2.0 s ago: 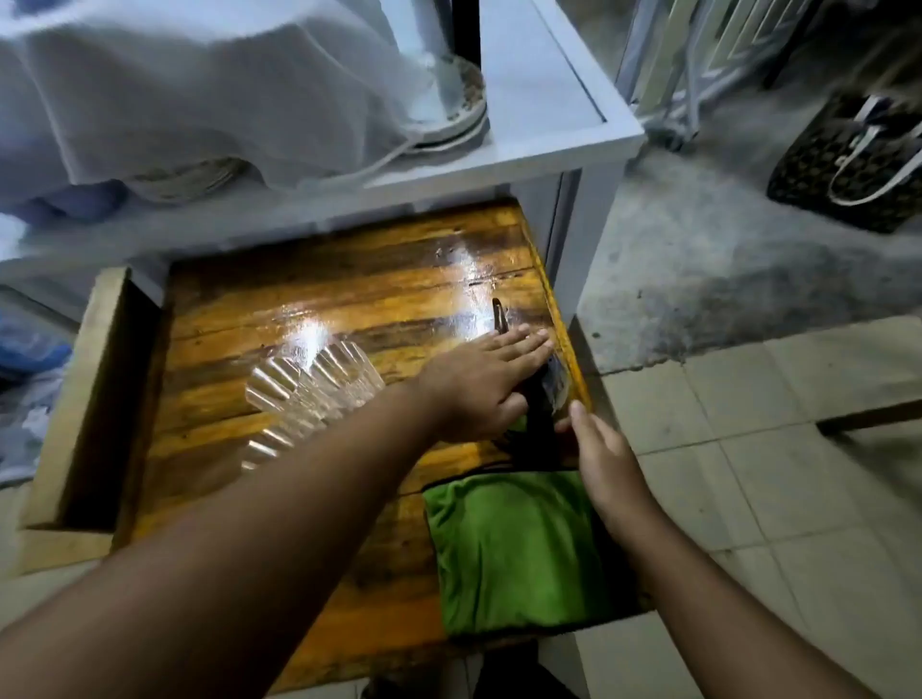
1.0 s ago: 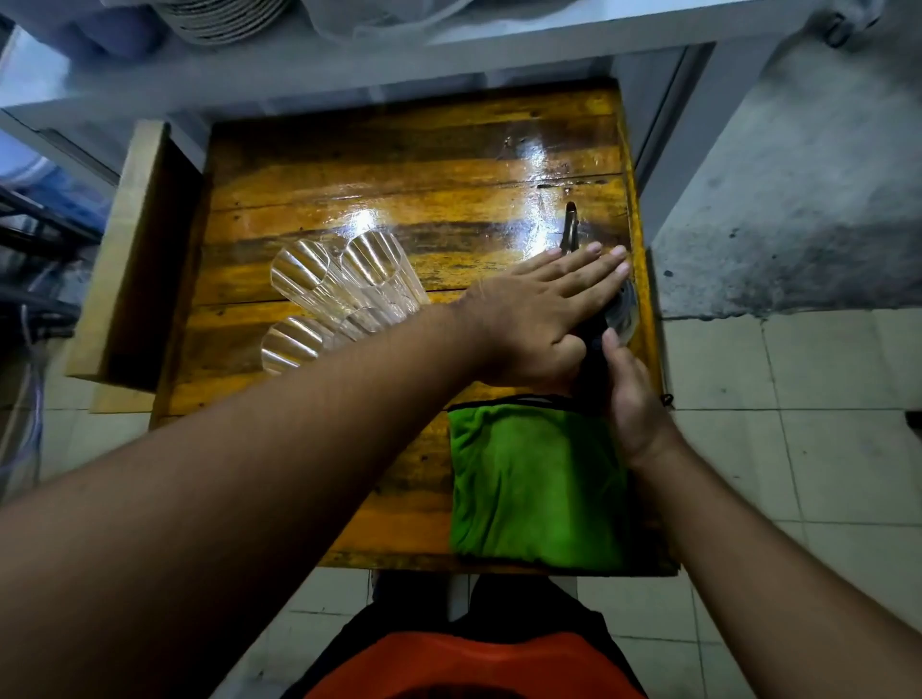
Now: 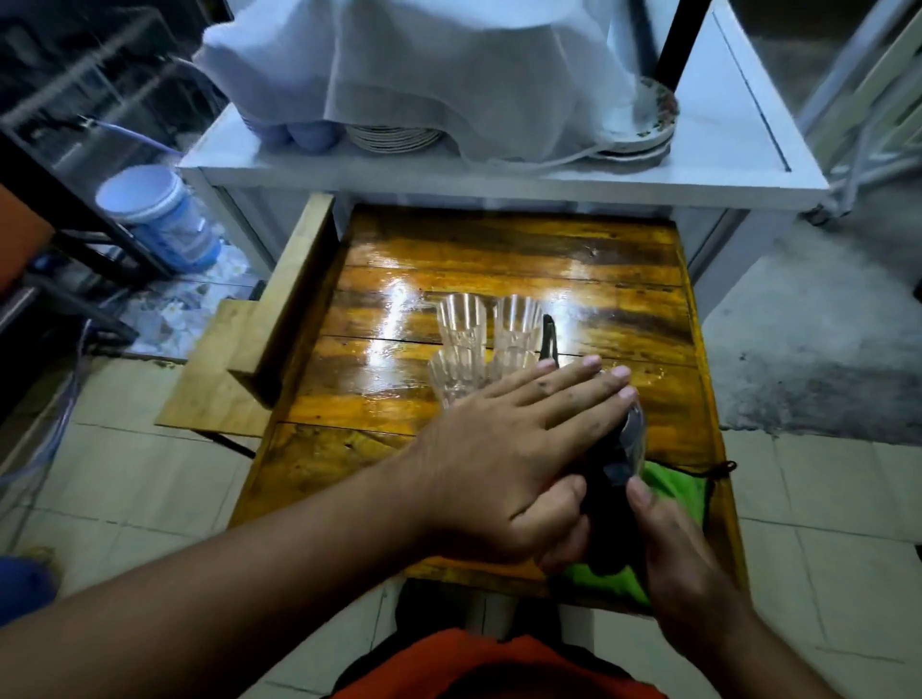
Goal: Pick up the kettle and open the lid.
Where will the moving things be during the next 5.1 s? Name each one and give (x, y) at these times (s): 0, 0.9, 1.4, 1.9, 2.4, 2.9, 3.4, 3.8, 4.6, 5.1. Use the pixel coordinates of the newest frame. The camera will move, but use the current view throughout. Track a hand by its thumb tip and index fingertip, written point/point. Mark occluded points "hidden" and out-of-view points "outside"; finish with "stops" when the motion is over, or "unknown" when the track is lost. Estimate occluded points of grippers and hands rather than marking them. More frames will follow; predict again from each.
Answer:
steel kettle with black handle: (602, 483) (457, 490) (445, 503) (438, 508) (435, 505) (441, 498) (445, 495) (453, 491) (465, 452) (449, 410)
left hand: (576, 472)/(627, 377) (452, 473)/(491, 397) (444, 463)/(486, 392) (429, 458)/(483, 393) (428, 458)/(483, 390) (430, 456)/(485, 384) (432, 456)/(487, 383) (436, 463)/(490, 387) (448, 443)/(498, 360) (443, 351)/(492, 293)
right hand: (632, 477)/(546, 515) (481, 483)/(459, 566) (474, 477)/(448, 563) (471, 467)/(441, 562) (466, 463)/(438, 560) (469, 452)/(442, 551) (471, 453)/(444, 551) (480, 466)/(456, 559) (501, 443)/(471, 543) (488, 343)/(455, 448)

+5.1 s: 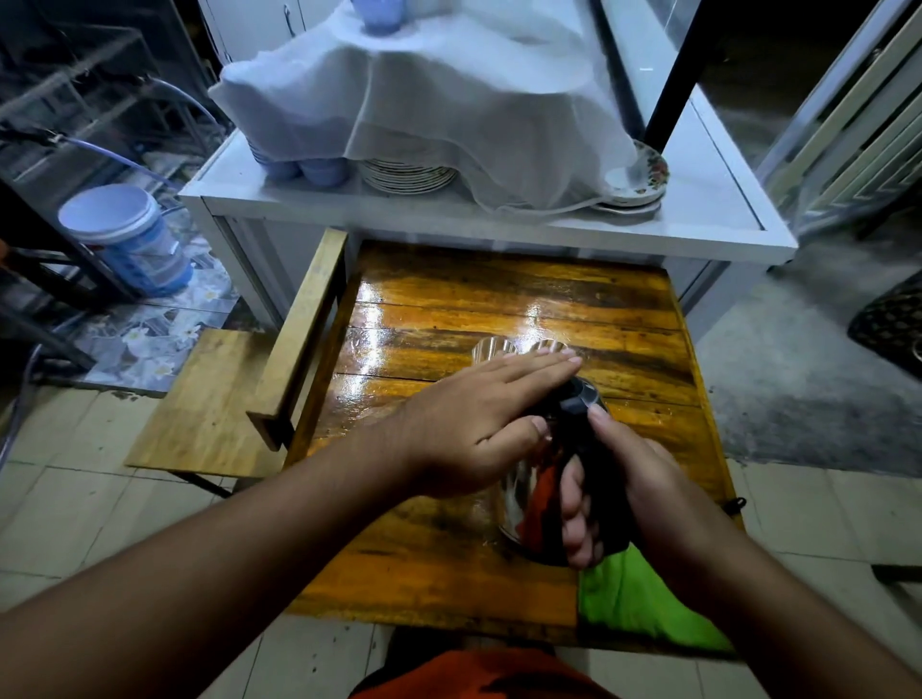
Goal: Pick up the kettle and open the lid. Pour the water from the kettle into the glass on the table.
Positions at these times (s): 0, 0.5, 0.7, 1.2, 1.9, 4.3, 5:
steel kettle with black handle: (560, 473) (555, 456) (558, 450) (566, 439) (569, 444) (637, 433) (669, 433)
left hand: (540, 411)/(572, 352) (536, 336)/(570, 340) (544, 318)/(569, 344) (543, 298)/(565, 335) (547, 306)/(564, 341) (639, 274)/(636, 324) (623, 295)/(629, 331)
right hand: (586, 404)/(554, 508) (577, 367)/(559, 467) (574, 359)/(560, 453) (571, 344)/(566, 431) (569, 341)/(571, 426) (685, 375)/(684, 485) (661, 341)/(683, 427)

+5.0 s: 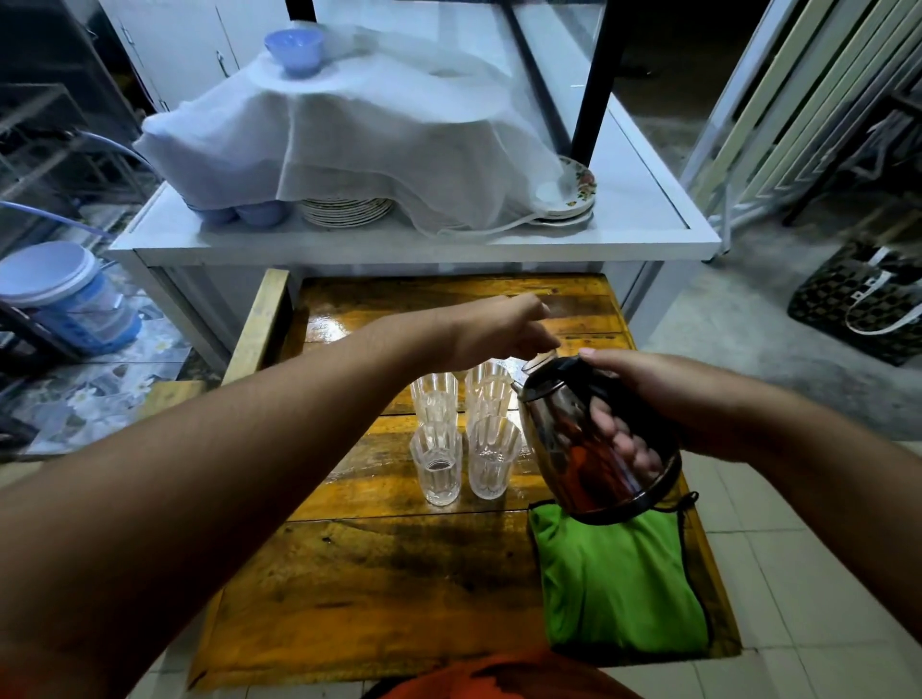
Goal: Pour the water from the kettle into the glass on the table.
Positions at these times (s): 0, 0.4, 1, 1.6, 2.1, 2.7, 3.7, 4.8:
steel kettle with black handle: (594, 438) (594, 434) (587, 422) (584, 415) (591, 411) (598, 416) (609, 451) (605, 491)
left hand: (541, 309)/(556, 342) (534, 308)/(550, 342) (522, 304)/(546, 342) (516, 300)/(541, 338) (518, 294)/(550, 337) (531, 300)/(553, 337) (566, 312)/(579, 362) (527, 350)/(543, 388)
right hand: (577, 350)/(604, 431) (564, 341)/(594, 416) (546, 334)/(577, 402) (541, 330)/(564, 402) (543, 323)/(564, 396) (566, 325)/(580, 401) (641, 382)/(646, 471) (568, 381)/(586, 471)

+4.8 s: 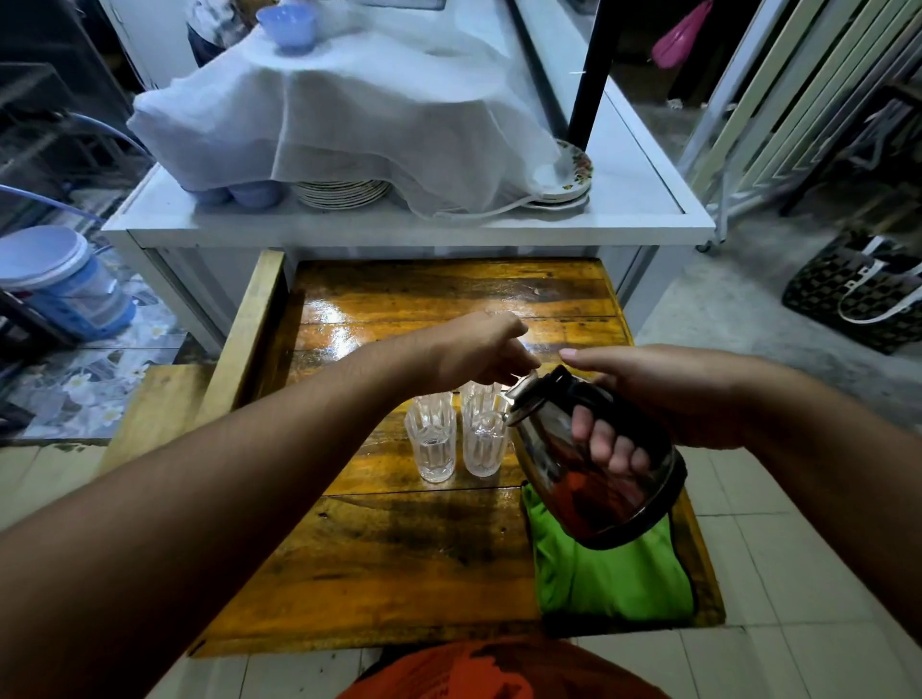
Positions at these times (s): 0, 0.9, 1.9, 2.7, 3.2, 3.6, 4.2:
steel kettle with black handle: (594, 457) (600, 438) (606, 421) (604, 423) (608, 428) (604, 438) (621, 418)
left hand: (520, 324)/(535, 362) (504, 310)/(526, 360) (487, 305)/(519, 355) (487, 311)/(515, 360) (508, 317)/(528, 360) (538, 320)/(552, 363) (658, 322)/(639, 348)
right hand: (559, 351)/(575, 438) (525, 317)/(563, 413) (504, 301)/(557, 397) (508, 311)/(560, 404) (550, 324)/(594, 410) (609, 341)/(635, 426) (689, 351)/(650, 424)

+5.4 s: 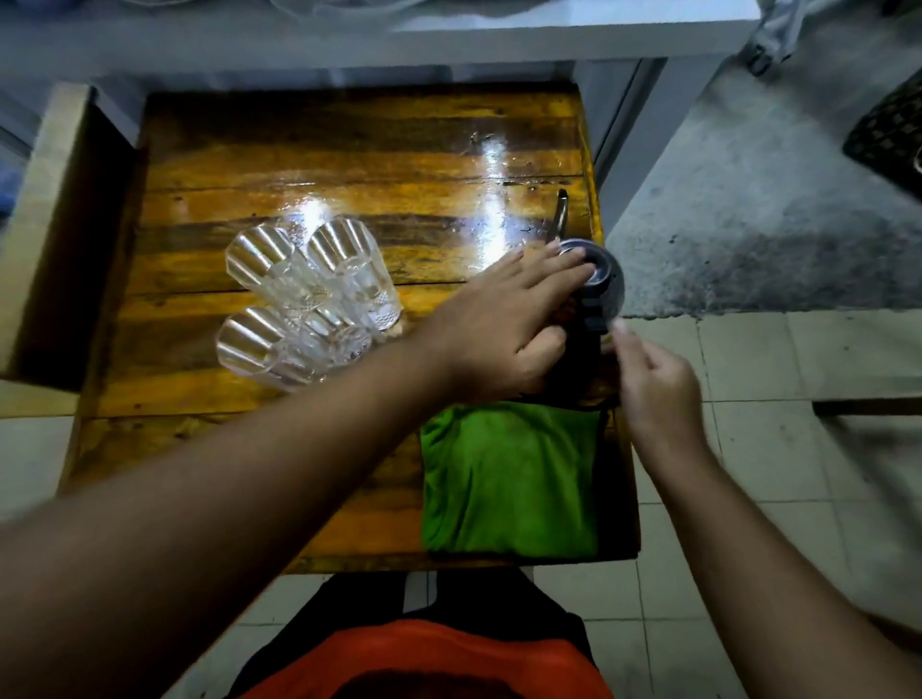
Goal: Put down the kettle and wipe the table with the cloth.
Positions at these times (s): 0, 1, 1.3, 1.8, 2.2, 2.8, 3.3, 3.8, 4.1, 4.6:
green cloth with black trim: (511, 481) (505, 439) (505, 469) (494, 464) (472, 500) (448, 477) (419, 490) (394, 485) (372, 485) (332, 487)
left hand: (543, 340)/(568, 271) (394, 472)/(378, 418) (391, 473)/(376, 418) (387, 478)/(372, 422) (343, 495)/(311, 431) (332, 492)/(309, 431) (284, 483)/(262, 428) (254, 484)/(228, 427) (252, 486)/(232, 427) (205, 485)/(183, 429)
right hand: (627, 332)/(605, 365) (431, 442)/(454, 385) (433, 465)/(450, 408) (422, 460)/(438, 403) (392, 493)/(412, 436) (369, 485)/(387, 432) (338, 509)/(346, 451) (304, 522)/(313, 461) (283, 503)/(298, 445) (240, 506)/(259, 447)

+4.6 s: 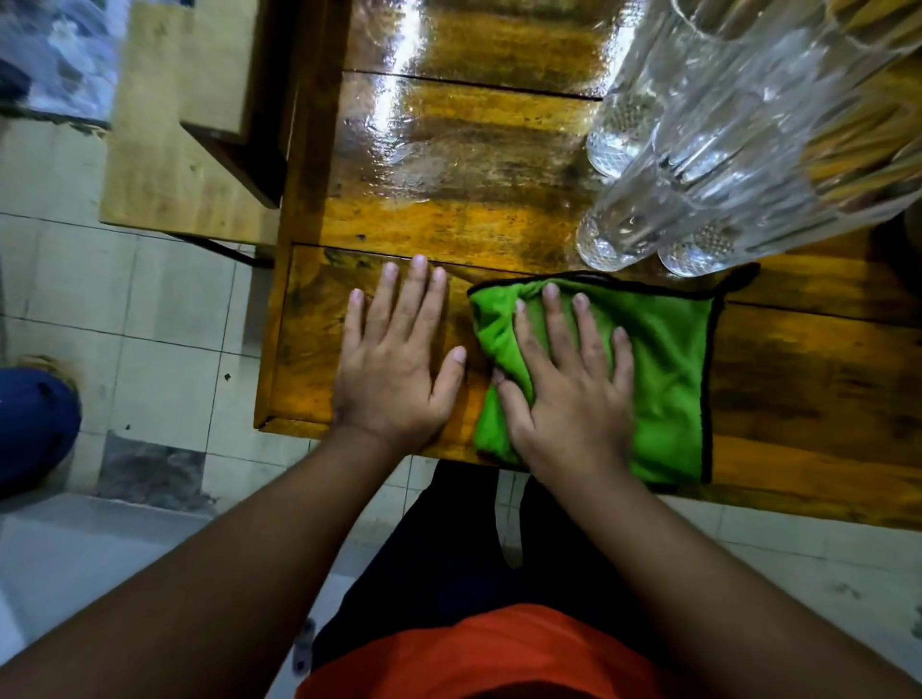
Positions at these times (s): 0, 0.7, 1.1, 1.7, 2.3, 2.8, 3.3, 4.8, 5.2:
green cloth with black trim: (595, 378) (551, 397) (546, 406) (580, 363) (620, 400) (651, 409) (692, 421) (811, 437) (829, 428)
left hand: (459, 348)/(432, 272) (417, 343)/(392, 271) (410, 352)/(396, 272) (415, 345)/(393, 276) (489, 340)/(457, 265) (501, 338)/(468, 261) (551, 352)/(532, 278) (670, 379)/(660, 301) (669, 377)/(659, 300)
right hand: (503, 383)/(529, 313) (460, 403)/(486, 328) (462, 431)/(469, 354) (500, 359)/(520, 286) (545, 404)/(564, 330) (576, 422)/(594, 344) (614, 425)/(634, 349) (729, 421)/(756, 347) (740, 427)/(769, 353)

